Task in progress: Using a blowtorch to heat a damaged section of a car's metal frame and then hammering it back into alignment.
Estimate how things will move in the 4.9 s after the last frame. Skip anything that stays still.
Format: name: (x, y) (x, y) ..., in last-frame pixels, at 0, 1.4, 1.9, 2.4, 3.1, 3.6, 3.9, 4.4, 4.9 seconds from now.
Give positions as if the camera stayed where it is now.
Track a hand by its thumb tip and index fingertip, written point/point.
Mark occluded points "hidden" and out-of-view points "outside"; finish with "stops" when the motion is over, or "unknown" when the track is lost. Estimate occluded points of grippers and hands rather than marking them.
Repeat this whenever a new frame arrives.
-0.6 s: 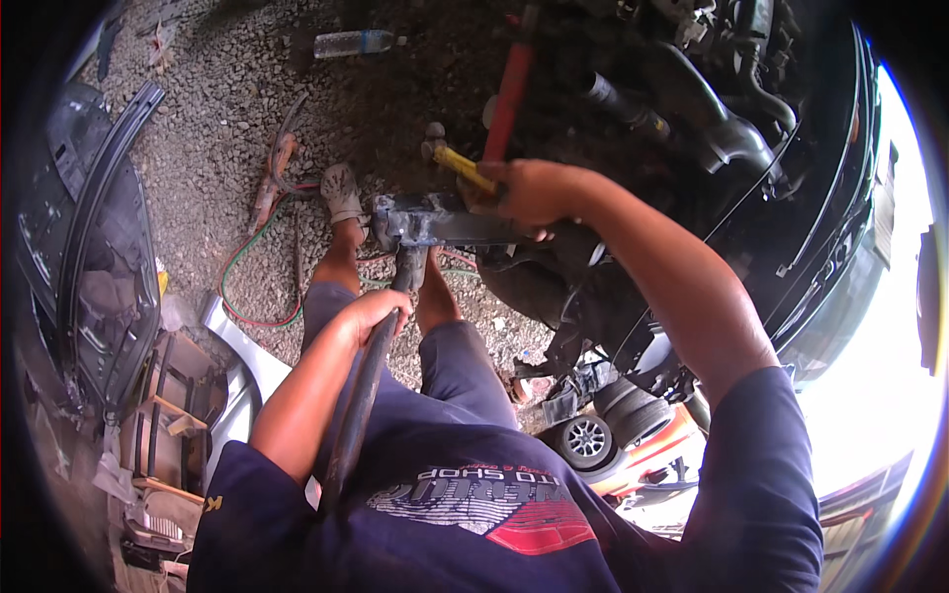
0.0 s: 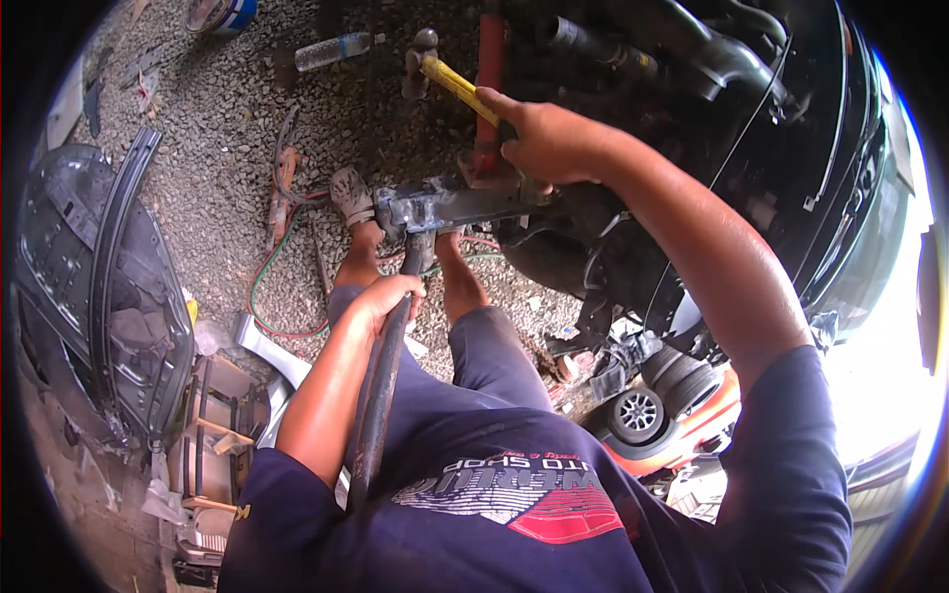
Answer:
yellow-handled ball-peen hammer: (460, 87) (510, 264) (468, 268) (464, 236) (439, 235) (453, 240) (429, 257) (488, 348) (410, 288)
long dark metal bar: (387, 363) (399, 371) (405, 374) (408, 375) (410, 376) (413, 372) (407, 384) (387, 420) (377, 435)
left hand: (423, 287)/(419, 296) (425, 285)/(419, 295) (428, 288)/(425, 296) (429, 291)/(424, 299) (433, 285)/(428, 294) (426, 308)/(422, 314) (411, 323)/(408, 329) (384, 375)/(382, 383) (376, 398)/(376, 403)
right hand: (519, 157)/(486, 107) (525, 312)/(527, 283) (465, 271)/(474, 260) (463, 255)/(478, 249) (447, 251)/(461, 247) (455, 267)/(459, 256) (431, 275)/(441, 266) (461, 383)/(447, 338) (415, 309)/(426, 292)

